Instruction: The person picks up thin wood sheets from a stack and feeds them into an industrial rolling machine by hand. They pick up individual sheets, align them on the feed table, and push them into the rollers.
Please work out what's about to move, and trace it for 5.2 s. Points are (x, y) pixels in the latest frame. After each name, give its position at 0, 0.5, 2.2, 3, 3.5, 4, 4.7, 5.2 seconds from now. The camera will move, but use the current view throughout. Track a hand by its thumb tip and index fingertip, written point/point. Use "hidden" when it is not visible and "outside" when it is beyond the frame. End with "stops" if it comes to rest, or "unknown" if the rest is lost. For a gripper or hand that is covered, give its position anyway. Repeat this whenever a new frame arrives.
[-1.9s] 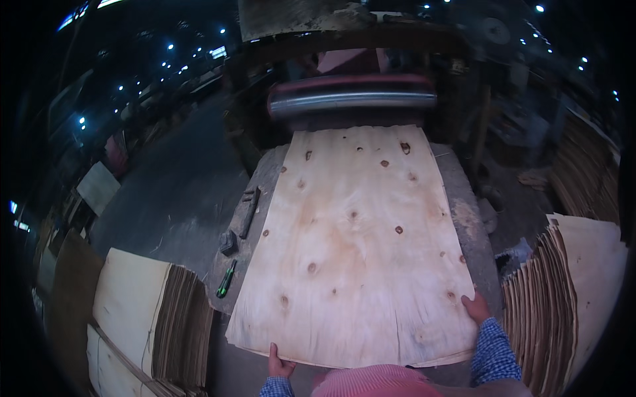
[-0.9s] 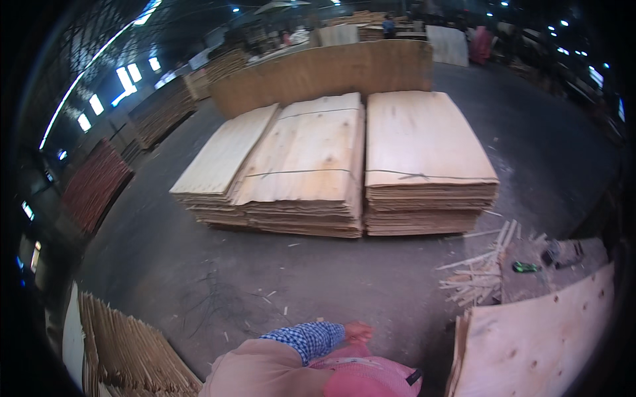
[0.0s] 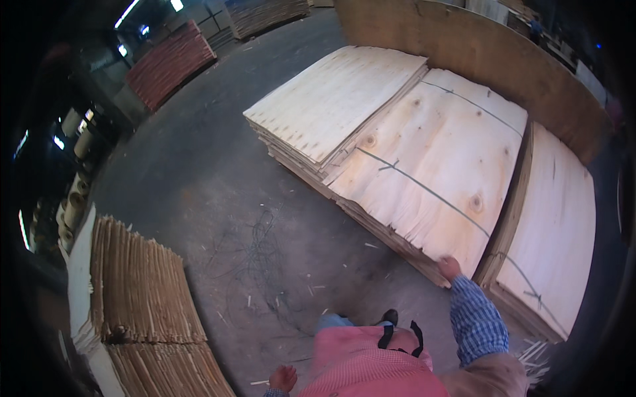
pale veneer sheet with brown spots along its end: (338, 97) (338, 97) (338, 97) (325, 94) (331, 135) (331, 130) (294, 136) (316, 180)
left hand: (281, 366)/(287, 367) (239, 270)/(244, 270) (278, 141)/(284, 149) (281, 144)/(284, 146) (243, 165)/(243, 167) (252, 163)/(251, 168) (216, 152)/(219, 151) (224, 172)/(233, 168)
right hand: (438, 260)/(439, 261) (350, 207)/(351, 213) (331, 139)/(333, 152) (340, 133)/(343, 138) (369, 225)/(365, 232) (358, 210)/(364, 211) (291, 215)/(302, 216) (254, 325)/(268, 323)

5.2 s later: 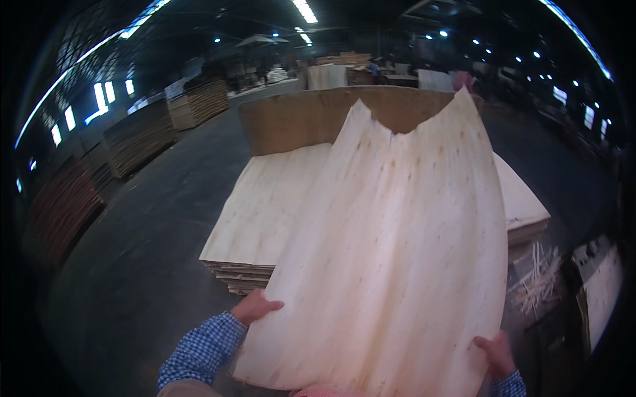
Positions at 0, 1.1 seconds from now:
pale veneer sheet with brown spots along its end: (388, 248) (579, 271)
left hand: (286, 305)/(286, 297) (520, 234)/(515, 235)
right hand: (476, 343)/(476, 334) (585, 337)/(584, 337)

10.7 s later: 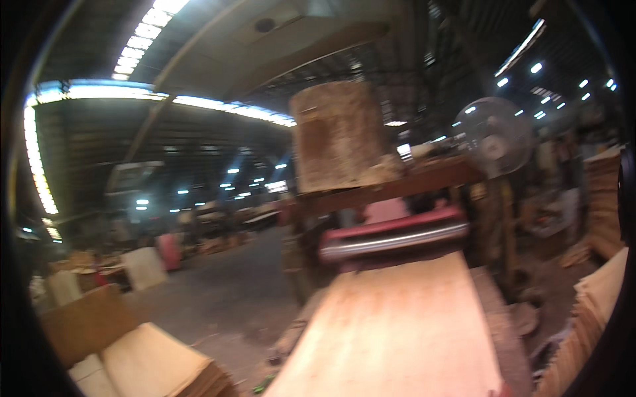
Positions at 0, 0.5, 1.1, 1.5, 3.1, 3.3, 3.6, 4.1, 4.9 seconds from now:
pale veneer sheet with brown spots along its end: (393, 328) (399, 329) (386, 356) (376, 360) (345, 287) (345, 287) (345, 287) (345, 287) hidden
veneer sheet with three grey streaks: hidden hidden hidden hidden (332, 373) (331, 365) (330, 369) (321, 352) (368, 314)
right hand: (491, 393)/(505, 385) (500, 384)/(507, 382) (495, 394)/(493, 395) (510, 383)/(507, 379) unknown

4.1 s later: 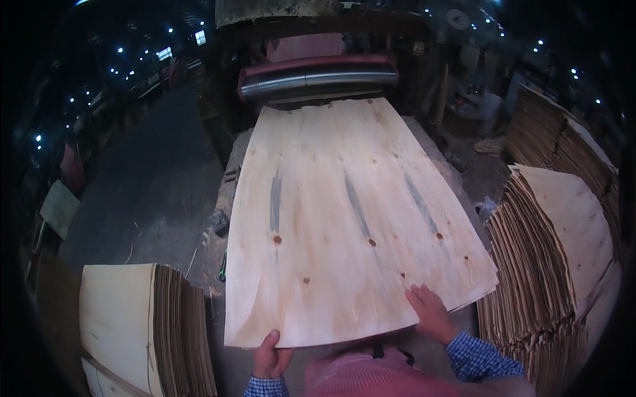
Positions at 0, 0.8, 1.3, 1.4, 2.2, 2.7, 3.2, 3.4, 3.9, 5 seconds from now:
veneer sheet with three grey streaks: (348, 208) (334, 154) (327, 133) (327, 133) hidden hidden hidden hidden hidden hidden
veneer sheet with brown streaks and a split edge: hidden (338, 273) (329, 252) (329, 251) (351, 237) (349, 177) (344, 162) (351, 144) (351, 144) hidden
pale veneer sheet with grey smudges: hidden hidden hidden hidden hidden (356, 298) (356, 298) (345, 254) (368, 216) (376, 161)
left hand: (275, 334)/(272, 313) (242, 315)/(238, 315) (241, 329)/(236, 323) (243, 332)/(235, 323) (230, 315)/(232, 303) (205, 263)/(221, 261) (307, 355)/(311, 355) (310, 346)/(314, 348) (318, 333)/(319, 330) (332, 329)/(337, 325)
right hand: (414, 325)/(408, 295) (372, 199)/(360, 183) (379, 254)/(375, 241) (392, 283)/(388, 269) (409, 324)/(400, 301) (392, 254)/(383, 230) (362, 191)/(359, 180) (368, 210)/(367, 199) (411, 323)/(411, 297) (421, 244)/(416, 229)

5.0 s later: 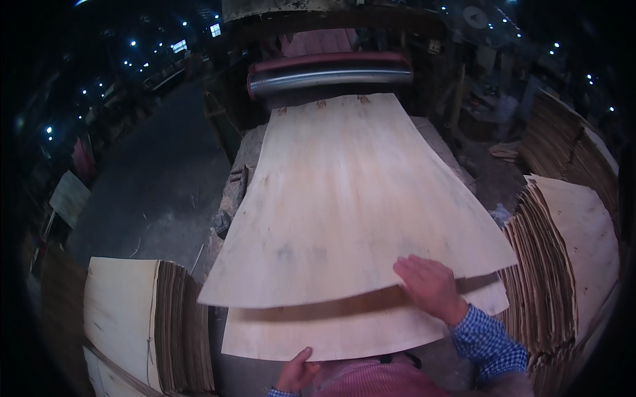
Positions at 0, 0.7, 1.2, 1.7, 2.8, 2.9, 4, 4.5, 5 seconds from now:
pale veneer sheet with grey smudges: (343, 194) (350, 118) (350, 118) (350, 118) hidden hidden hidden hidden hidden
veneer sheet with long brown marks: (343, 332) (352, 257) (346, 235) (351, 225) (352, 138) (352, 138) (352, 138) hidden hidden
pale veneer sheet with small knots and a crack: hidden hidden hidden hidden (356, 262) (354, 260) (350, 238) (337, 173) (341, 144)
left hand: (306, 349)/(313, 345) (302, 358)/(307, 355) (313, 343)/(314, 332) (315, 359)/(323, 352) (306, 357)/(310, 355) (305, 356)/(311, 353) (301, 364)/(309, 349) (307, 365)/(322, 365) (307, 364)/(316, 361)
right hand: (403, 281)/(398, 265) (368, 219)/(367, 209) (400, 352)/(402, 325) (419, 351)/(410, 327) (369, 212)/(368, 202) (370, 222)/(369, 211) (442, 344)/(431, 325) (423, 205)/(409, 190) (386, 194)/(386, 186)

